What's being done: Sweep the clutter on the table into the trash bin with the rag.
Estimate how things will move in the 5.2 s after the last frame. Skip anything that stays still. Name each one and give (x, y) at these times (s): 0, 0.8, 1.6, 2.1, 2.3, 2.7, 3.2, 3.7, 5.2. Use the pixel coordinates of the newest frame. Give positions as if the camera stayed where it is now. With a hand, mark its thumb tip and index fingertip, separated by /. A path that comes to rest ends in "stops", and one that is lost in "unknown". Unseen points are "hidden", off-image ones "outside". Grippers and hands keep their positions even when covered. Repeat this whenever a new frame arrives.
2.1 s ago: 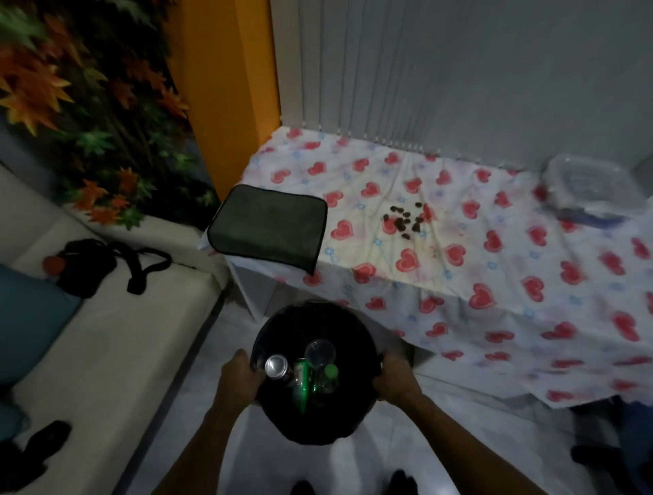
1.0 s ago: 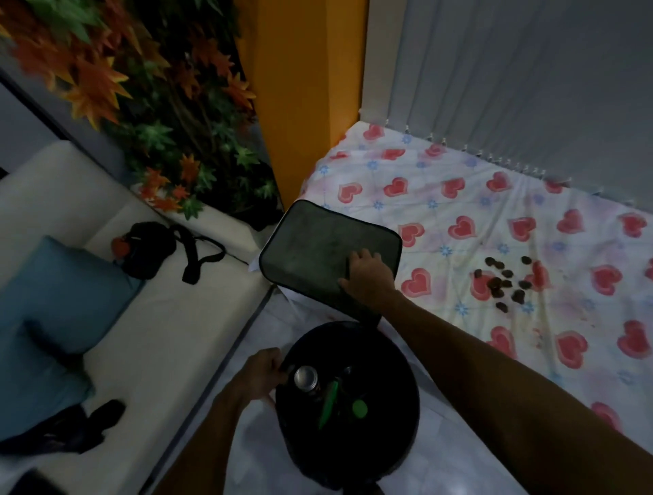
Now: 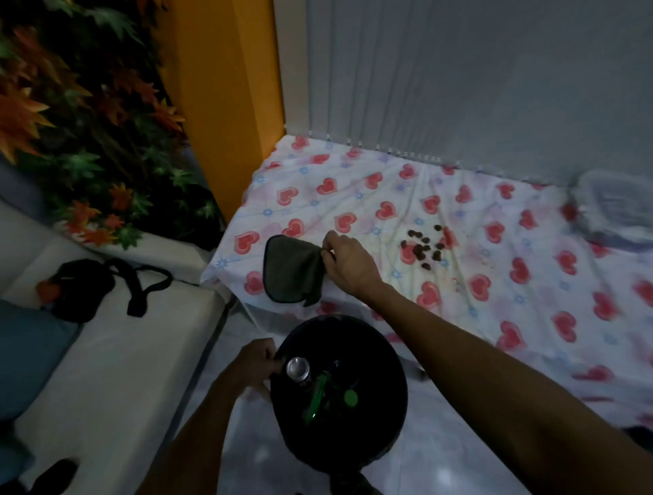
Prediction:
black round trash bin: (339, 393) (389, 390) (397, 368) (398, 360) (397, 358) (397, 360) (398, 369) (394, 378) (347, 389)
dark green rag: (293, 269) (471, 227) (435, 209) (436, 225) (435, 235) (427, 263) (406, 318) (405, 346) (370, 388)
pile of small brown bits: (424, 246) (424, 246) (424, 246) (419, 254) (413, 258) hidden hidden hidden hidden
left hand: (283, 372)/(270, 361) (335, 387)/(318, 378) (340, 351)/(334, 342) (343, 342)/(338, 337) (344, 343)/(337, 335) (347, 345)/(340, 336) (353, 353)/(344, 342) (347, 369)/(337, 360) (318, 394)/(314, 388)
right hand: (324, 249)/(328, 250) (513, 186)/(511, 188) (423, 211)/(435, 212) (417, 227)/(419, 218) (415, 241)/(417, 232) (404, 273)/(405, 263) (389, 343)/(386, 328) (425, 337)/(420, 337) (383, 391)/(380, 394)

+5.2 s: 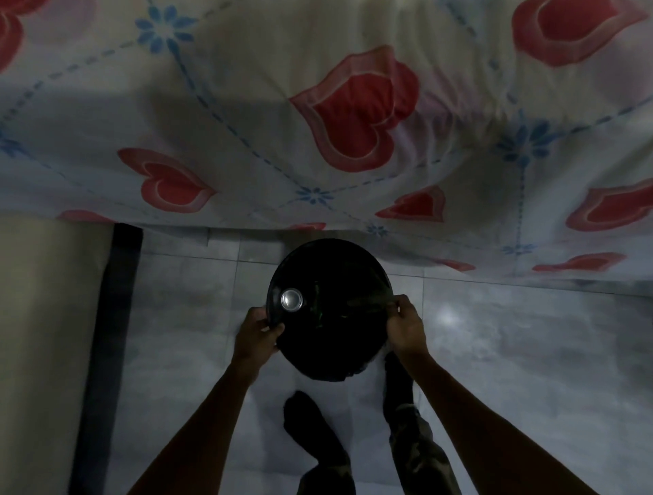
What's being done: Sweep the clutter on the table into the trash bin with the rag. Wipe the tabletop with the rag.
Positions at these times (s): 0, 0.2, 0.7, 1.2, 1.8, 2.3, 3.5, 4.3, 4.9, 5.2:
dark green rag: (367, 304) (367, 303) (358, 307) (350, 298) hidden hidden hidden outside outside outside
left hand: (282, 328)/(274, 319) (283, 328)/(274, 313) (319, 318)/(297, 295) (352, 306)/(352, 317) unknown
right hand: (391, 303)/(386, 308) (391, 303)/(385, 308) (378, 308)/(374, 314) (370, 347)/(361, 350) unknown

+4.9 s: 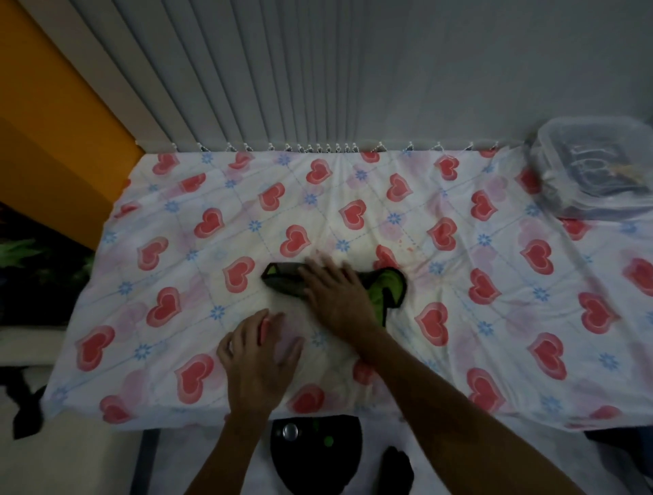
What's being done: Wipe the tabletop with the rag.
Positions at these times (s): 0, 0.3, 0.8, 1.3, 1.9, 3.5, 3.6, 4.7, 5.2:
dark green rag: (345, 289) (435, 280) (523, 297) (309, 262) (400, 227) (320, 238) (331, 223) (549, 300) (489, 283)
left hand: (297, 341)/(276, 319) (298, 340)/(277, 320) (296, 342)/(277, 321) (323, 291)/(294, 266) (315, 286)/(292, 263) unknown
right hand: (310, 290)/(306, 268) (424, 260)/(430, 243) (529, 272)/(535, 274) (281, 250)/(274, 229) (396, 220)/(397, 200) (309, 228)/(303, 212) (328, 223)/(326, 207) (563, 290)/(572, 277) (478, 254)/(480, 230)

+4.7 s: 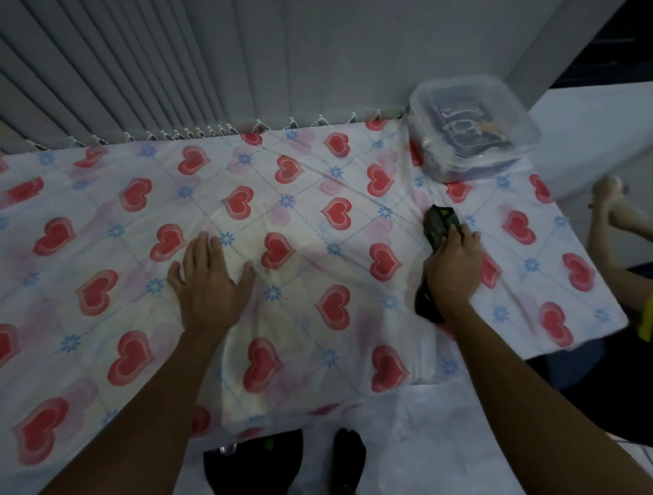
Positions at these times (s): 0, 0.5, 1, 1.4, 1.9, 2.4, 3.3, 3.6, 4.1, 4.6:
dark green rag: (438, 260) (362, 254) (203, 243) (339, 254) (326, 265) (405, 291) (461, 376) (434, 417) (363, 456) outside
left hand: (246, 263)/(210, 243) (244, 262)/(211, 239) (222, 271)/(205, 257) (223, 271)/(201, 250) (224, 271)/(199, 251) (236, 270)/(200, 252) (237, 270)/(198, 253) (245, 276)/(219, 258) (458, 285)/(437, 319) unknown
right hand: (447, 248)/(455, 234) (346, 225)/(345, 199) (206, 246)/(203, 224) (373, 261)/(373, 238) (324, 275)/(331, 248) (415, 305)/(418, 275) (457, 403)/(476, 369) (440, 421)/(451, 392) (366, 415)/(376, 335) unknown

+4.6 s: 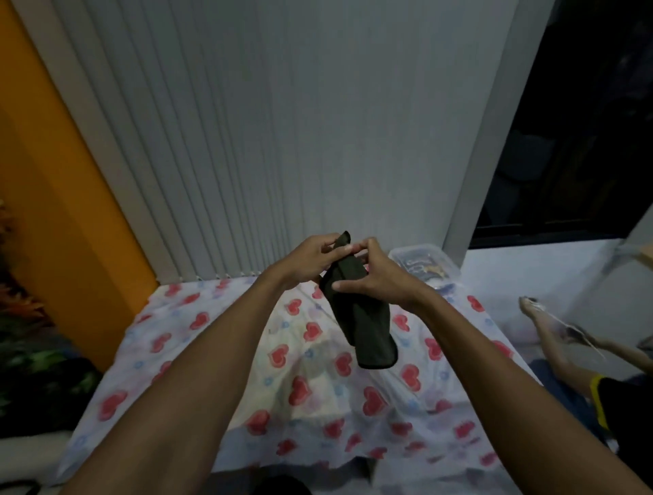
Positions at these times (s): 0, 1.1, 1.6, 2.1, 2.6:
dark green rag: (360, 306) (355, 286) (342, 294) (342, 315) (421, 356)
left hand: (352, 244)/(353, 253) (330, 218)/(342, 210) (329, 232)/(312, 235) (322, 262)/(310, 260) (371, 333)/(373, 329)
right hand: (332, 283)/(351, 253) (331, 219)/(319, 214) (347, 248)/(355, 261) (393, 280)/(401, 277) (475, 310)/(471, 311)

